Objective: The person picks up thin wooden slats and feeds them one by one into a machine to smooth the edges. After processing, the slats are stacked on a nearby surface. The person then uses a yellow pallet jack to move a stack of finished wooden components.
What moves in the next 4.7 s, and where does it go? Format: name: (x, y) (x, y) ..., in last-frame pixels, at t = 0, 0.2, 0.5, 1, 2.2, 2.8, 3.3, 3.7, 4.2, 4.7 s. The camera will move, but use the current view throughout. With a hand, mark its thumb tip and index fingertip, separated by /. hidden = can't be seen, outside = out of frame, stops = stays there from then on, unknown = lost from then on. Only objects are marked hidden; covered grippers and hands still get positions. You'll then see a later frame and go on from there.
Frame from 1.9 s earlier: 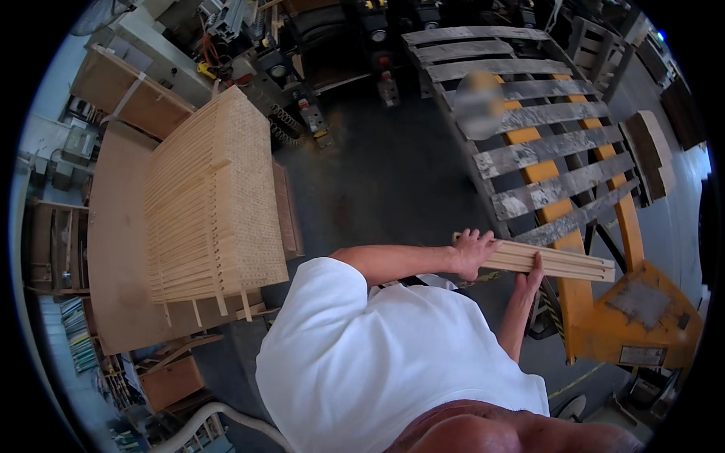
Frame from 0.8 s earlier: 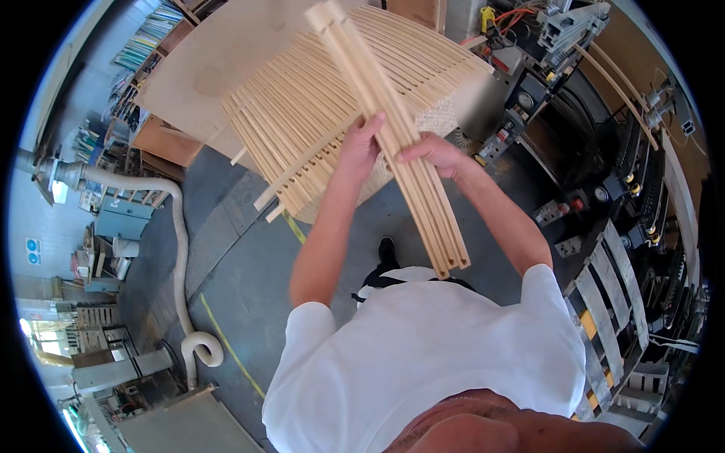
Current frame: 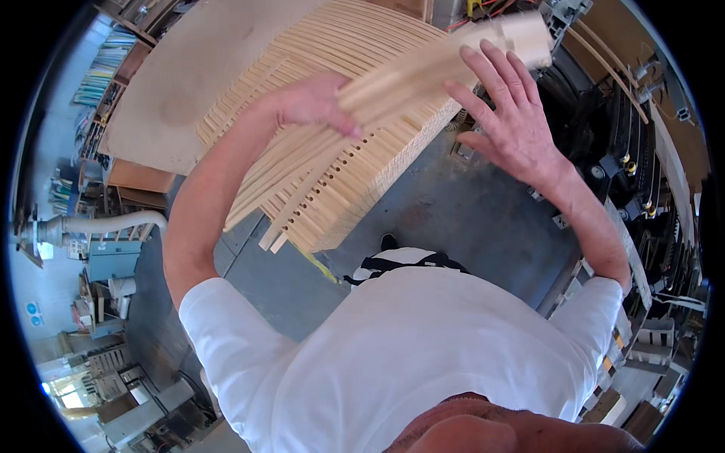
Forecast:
bundle of light wooden slats: (368, 102) (381, 156) (349, 143) (328, 103) (344, 104) (339, 103) (339, 99) (336, 95) (345, 96) (349, 97)
left hand: (354, 137)/(359, 109) (354, 176)/(369, 152) (335, 155)/(346, 142) (317, 94)/(296, 81) (333, 95)/(307, 89) (332, 95)/(310, 89) (328, 90)/(304, 85) (327, 91)/(308, 87) (328, 90)/(305, 87) (330, 90)/(313, 85)
right hand: (473, 136)/(448, 84) (492, 166)/(465, 129) (445, 187)/(427, 146) (389, 145)/(379, 111) (429, 134)/(426, 145) (425, 149)/(418, 160) (401, 147)/(411, 160) (398, 151)/(409, 162) (406, 164)/(408, 161) (406, 160)/(407, 158)

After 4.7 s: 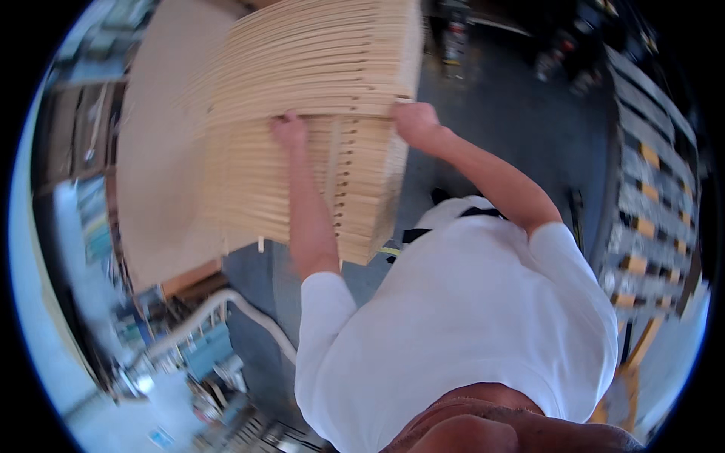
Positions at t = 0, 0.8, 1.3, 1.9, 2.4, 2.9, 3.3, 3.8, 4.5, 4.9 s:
yellow pallet jack: (629, 379) (629, 379) (629, 379) (629, 379) (629, 379) (629, 379) outside (604, 451) (610, 446) outside
left hand: (283, 112)/(267, 118) (459, 192)/(455, 182) (495, 228)/(494, 217) (538, 359)/(538, 352) outside outside outside outside outside outside
right hand: (396, 125)/(396, 123) (509, 203)/(511, 202) (516, 294)/(513, 294) (473, 371)/(471, 369) (506, 415)/(506, 412) (540, 439)/(538, 435) (620, 434)/(621, 425) (609, 442)/(602, 439) outside outside

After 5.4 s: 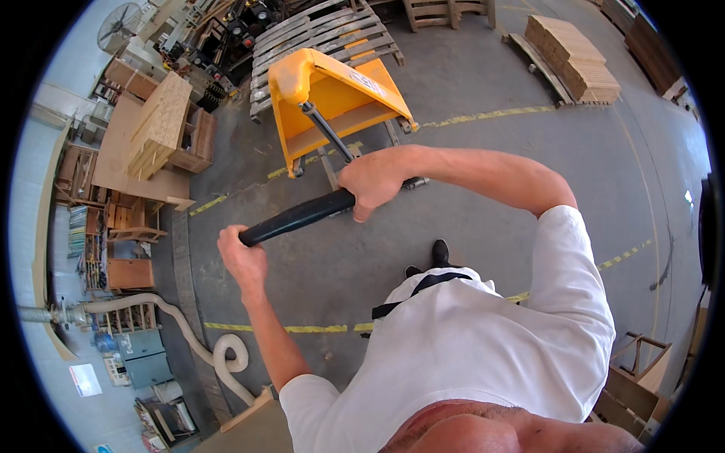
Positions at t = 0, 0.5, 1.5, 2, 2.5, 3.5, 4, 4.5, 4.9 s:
yellow pallet jack: (338, 104) (335, 103) (349, 109) (343, 113) (348, 111) (338, 119) stops
left hand: (250, 238)/(248, 232) (256, 250)/(254, 243) (408, 359)/(398, 354) (438, 358)/(428, 350) (432, 351)/(423, 346) (470, 215)/(460, 214) (438, 131)/(434, 136) (390, 86)/(397, 91) (347, 81)/(353, 91)
right hand: (364, 217)/(368, 200) (368, 226)/(371, 204) (477, 326)/(471, 320) (492, 319)/(489, 314) (493, 317)/(489, 310) (530, 173)/(525, 168) (535, 152)/(539, 156) (478, 51)/(479, 54) (483, 80)/(485, 82)

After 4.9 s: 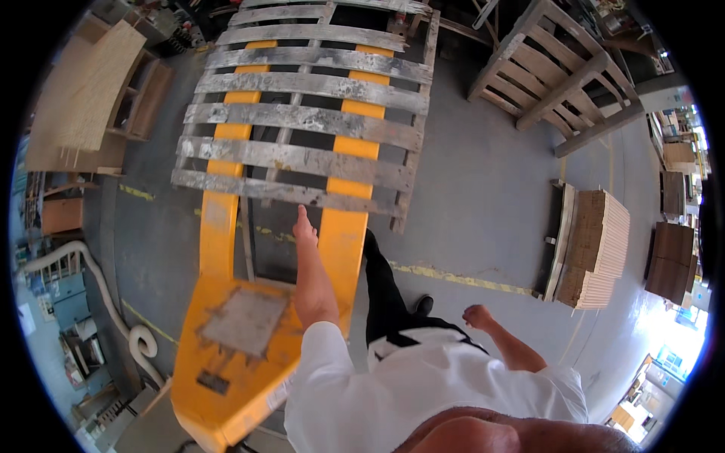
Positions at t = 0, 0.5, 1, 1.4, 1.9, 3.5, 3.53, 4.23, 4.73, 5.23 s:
weathered grey wooden pallet: (304, 100) (304, 100) (311, 88) (320, 103) (323, 83) (397, 13) (395, 11) (398, 7) (406, 10) outside
left hand: (301, 204)/(306, 215) (299, 188)/(300, 189) (291, 187)/(292, 187) (280, 174)/(281, 174) (275, 82)/(275, 85) outside outside outside outside outside
right hand: (461, 316)/(462, 316) (432, 221)/(433, 221) (348, 196)/(349, 183) (330, 184)/(354, 185) (361, 112)/(372, 110) outside outside outside outside outside

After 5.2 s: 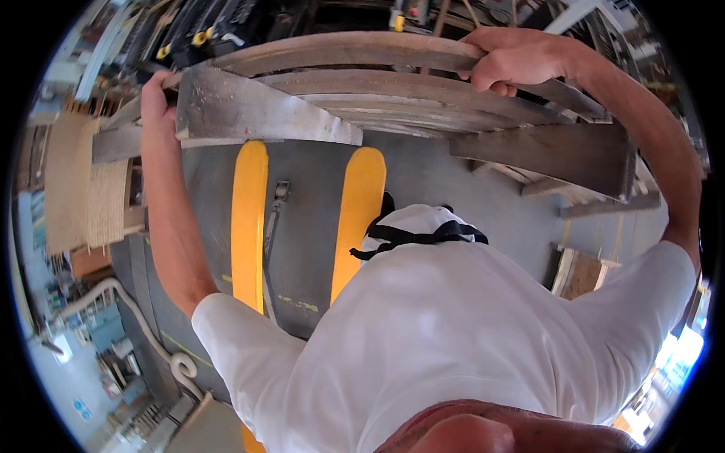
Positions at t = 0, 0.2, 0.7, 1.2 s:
weathered grey wooden pallet: (362, 102) (382, 100) (433, 121) (462, 147)
left hand: (171, 70)/(173, 73) (216, 59)/(220, 59) (319, 60)/(320, 62) (295, 59)/(295, 59)
right hand: (479, 82)/(477, 72) (496, 100)/(490, 93) (547, 145)/(537, 132) (525, 160)/(519, 155)

